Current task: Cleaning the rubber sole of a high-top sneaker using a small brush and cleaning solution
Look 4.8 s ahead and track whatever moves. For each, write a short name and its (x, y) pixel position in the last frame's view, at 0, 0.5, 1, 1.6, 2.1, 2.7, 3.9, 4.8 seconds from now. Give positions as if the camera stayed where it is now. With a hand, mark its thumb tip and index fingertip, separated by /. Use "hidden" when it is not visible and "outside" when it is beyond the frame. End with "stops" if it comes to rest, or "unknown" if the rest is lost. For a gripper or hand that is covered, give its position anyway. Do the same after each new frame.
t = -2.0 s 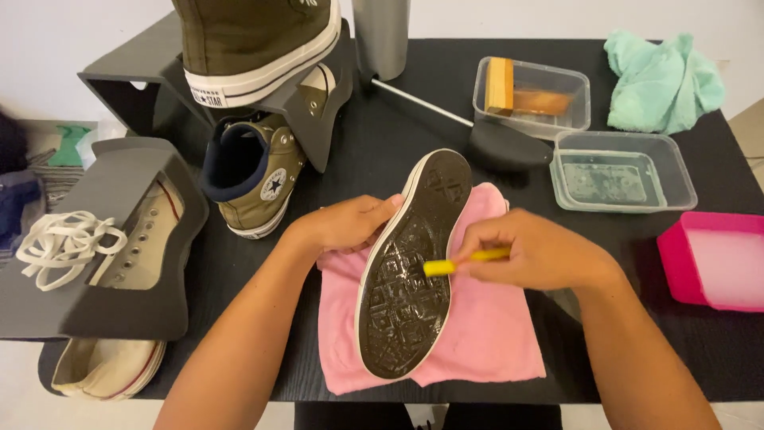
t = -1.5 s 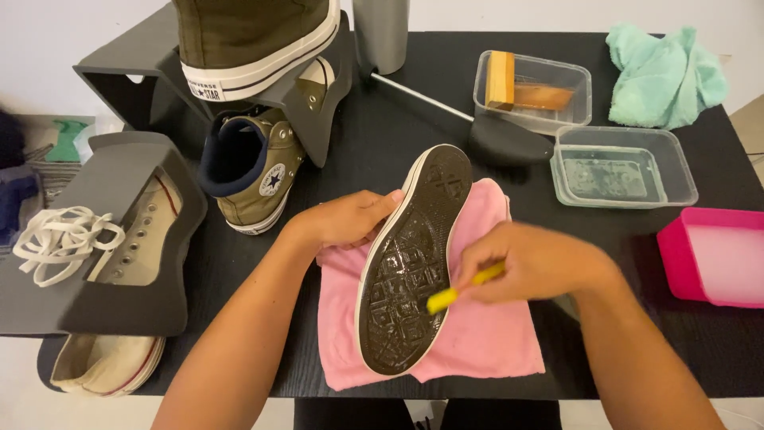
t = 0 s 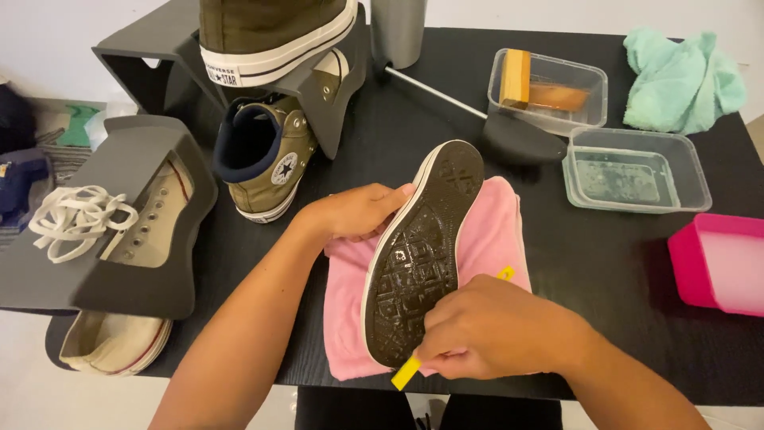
small yellow brush: (454, 330) (493, 238) (499, 206) (496, 213) (498, 185) (516, 196) (519, 181) (506, 212)
left hand: (414, 187)/(381, 218) (404, 188)/(401, 225) (404, 188)/(400, 227) (406, 190)/(398, 228) (412, 185)/(405, 229) (419, 184)/(414, 224) (420, 185)/(411, 227) (418, 188)/(414, 221)
right hand: (435, 360)/(436, 366) (473, 257)/(469, 254) (485, 217)/(472, 210) (480, 223)/(466, 215) (470, 185)/(459, 184) (501, 206)/(485, 196) (504, 180)/(489, 171) (488, 221)/(474, 220)

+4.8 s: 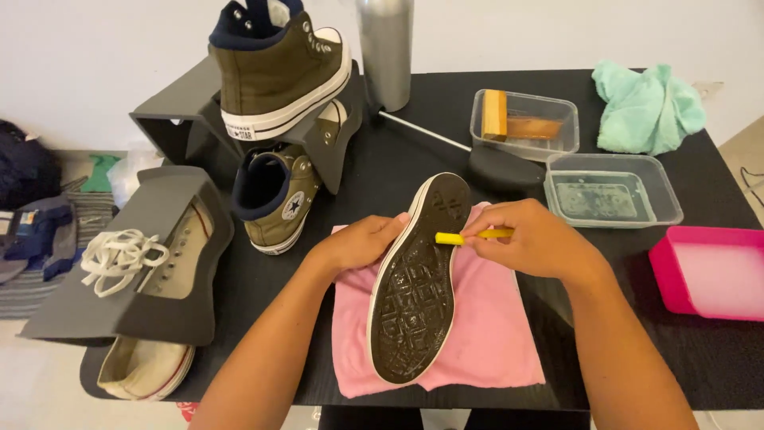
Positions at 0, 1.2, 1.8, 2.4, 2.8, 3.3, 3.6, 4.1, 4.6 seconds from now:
small yellow brush: (489, 234) (482, 222) (487, 199) (483, 198) (516, 200) (568, 175) (653, 189) (612, 200) (603, 196)
left hand: (411, 216)/(411, 246) (414, 217)/(407, 253) (414, 216)/(409, 255) (416, 216)/(412, 251) (415, 218)/(412, 254) (415, 216)/(409, 255) (424, 218)/(417, 259) (421, 213)/(414, 258) (422, 216)/(420, 260)
right hand: (474, 242)/(462, 242) (461, 227)/(452, 223) (466, 193)/(462, 190) (467, 188)/(458, 185) (499, 198)/(489, 190) (558, 183)/(546, 162) (647, 196)/(642, 178) (617, 212)/(604, 195) (595, 203)/(595, 186)

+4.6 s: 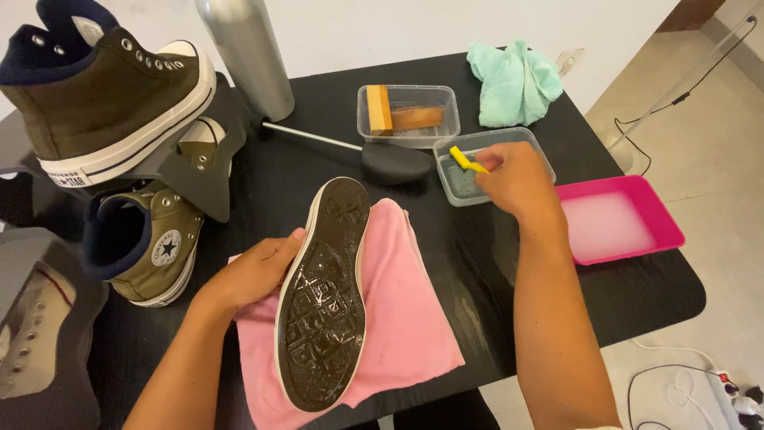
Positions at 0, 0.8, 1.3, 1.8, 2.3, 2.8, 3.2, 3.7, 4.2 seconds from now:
small yellow brush: (485, 171) (474, 190) (488, 200) (540, 184) (491, 170) (469, 173) (472, 170) (470, 167) (472, 162)
left hand: (313, 227)/(324, 272) (309, 231)/(320, 272) (310, 228)/(321, 273) (302, 238)/(305, 283) (308, 229)/(309, 276) (311, 229)/(317, 277) (312, 226)/(323, 266) (308, 236)/(320, 271) (308, 233)/(322, 268)
right hand: (479, 179)/(477, 163) (462, 186)/(468, 178) (478, 200)/(482, 195) (528, 182)/(534, 169) (501, 176)/(489, 177) (467, 180)/(461, 176) (470, 177)/(464, 173) (475, 172)/(470, 171) (477, 170)/(468, 165)

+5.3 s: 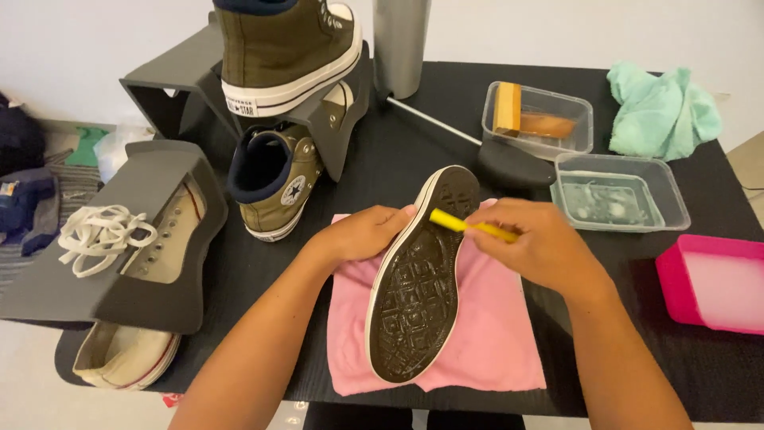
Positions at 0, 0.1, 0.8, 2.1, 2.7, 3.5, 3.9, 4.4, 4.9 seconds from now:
sneaker with dark rubber sole: (419, 277) (418, 277) (417, 276) (417, 266) (426, 235) (430, 246) stops
small yellow brush: (485, 229) (482, 236) (485, 238) (503, 211) (476, 183) (487, 220) (475, 232) (471, 240) (473, 279)
left hand: (417, 208)/(412, 241) (418, 207)/(411, 242) (420, 206)/(417, 237) (415, 198)/(422, 216) (390, 179)/(425, 184) (380, 177)/(429, 192) (371, 173)/(436, 194) (362, 176)/(436, 196) (363, 173)/(437, 201)
right hand: (475, 235)/(462, 223) (472, 239)/(455, 228) (469, 245)/(450, 235) (490, 213)/(477, 200) (463, 185)/(441, 176) (459, 225)/(446, 229) (451, 239)/(439, 236) (443, 242)/(438, 244) (445, 297)/(437, 303)

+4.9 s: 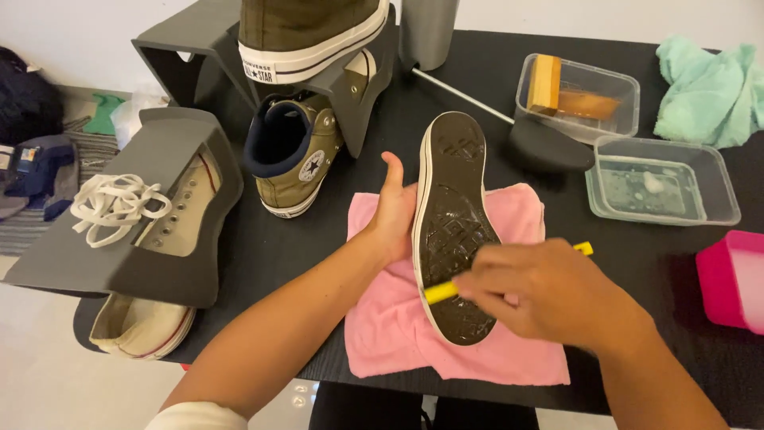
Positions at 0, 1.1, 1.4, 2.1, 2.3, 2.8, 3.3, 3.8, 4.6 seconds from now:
small yellow brush: (501, 271) (521, 311) (522, 319) (518, 313) (542, 316) (547, 223) (531, 196) (559, 203) (522, 192)
right hand: (470, 288)/(461, 294) (482, 333)/(495, 343) (485, 344)/(486, 351) (485, 346)/(490, 348) (510, 342)/(517, 350) (506, 240)/(513, 242) (503, 213)/(494, 209) (513, 214)/(512, 223) (487, 193)/(480, 198)

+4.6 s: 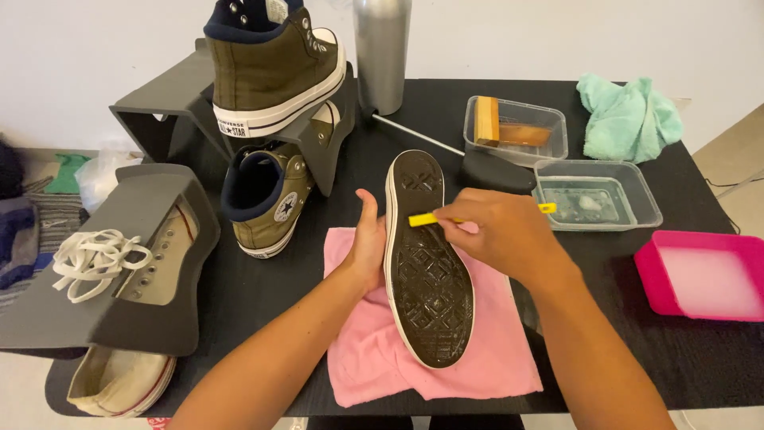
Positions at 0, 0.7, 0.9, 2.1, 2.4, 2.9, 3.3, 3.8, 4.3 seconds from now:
small yellow brush: (475, 215) (474, 215) (473, 208) (454, 184) (459, 163) (457, 174) (457, 177) (490, 159) (483, 152)
left hand: (357, 184)/(430, 209) (359, 182)/(431, 208) (363, 183)/(431, 213) (380, 194)/(420, 205) (388, 193)/(422, 205) (389, 195)/(423, 207) (380, 188)/(430, 204) (373, 188)/(426, 200) (373, 192)/(421, 202)
right hand: (446, 219)/(441, 223) (446, 212)/(435, 213) (439, 215)/(438, 215) (431, 199)/(422, 200) (432, 170)/(426, 169) (428, 185)/(421, 187) (430, 187)/(426, 193) (465, 167)/(466, 167) (457, 158)/(451, 161)

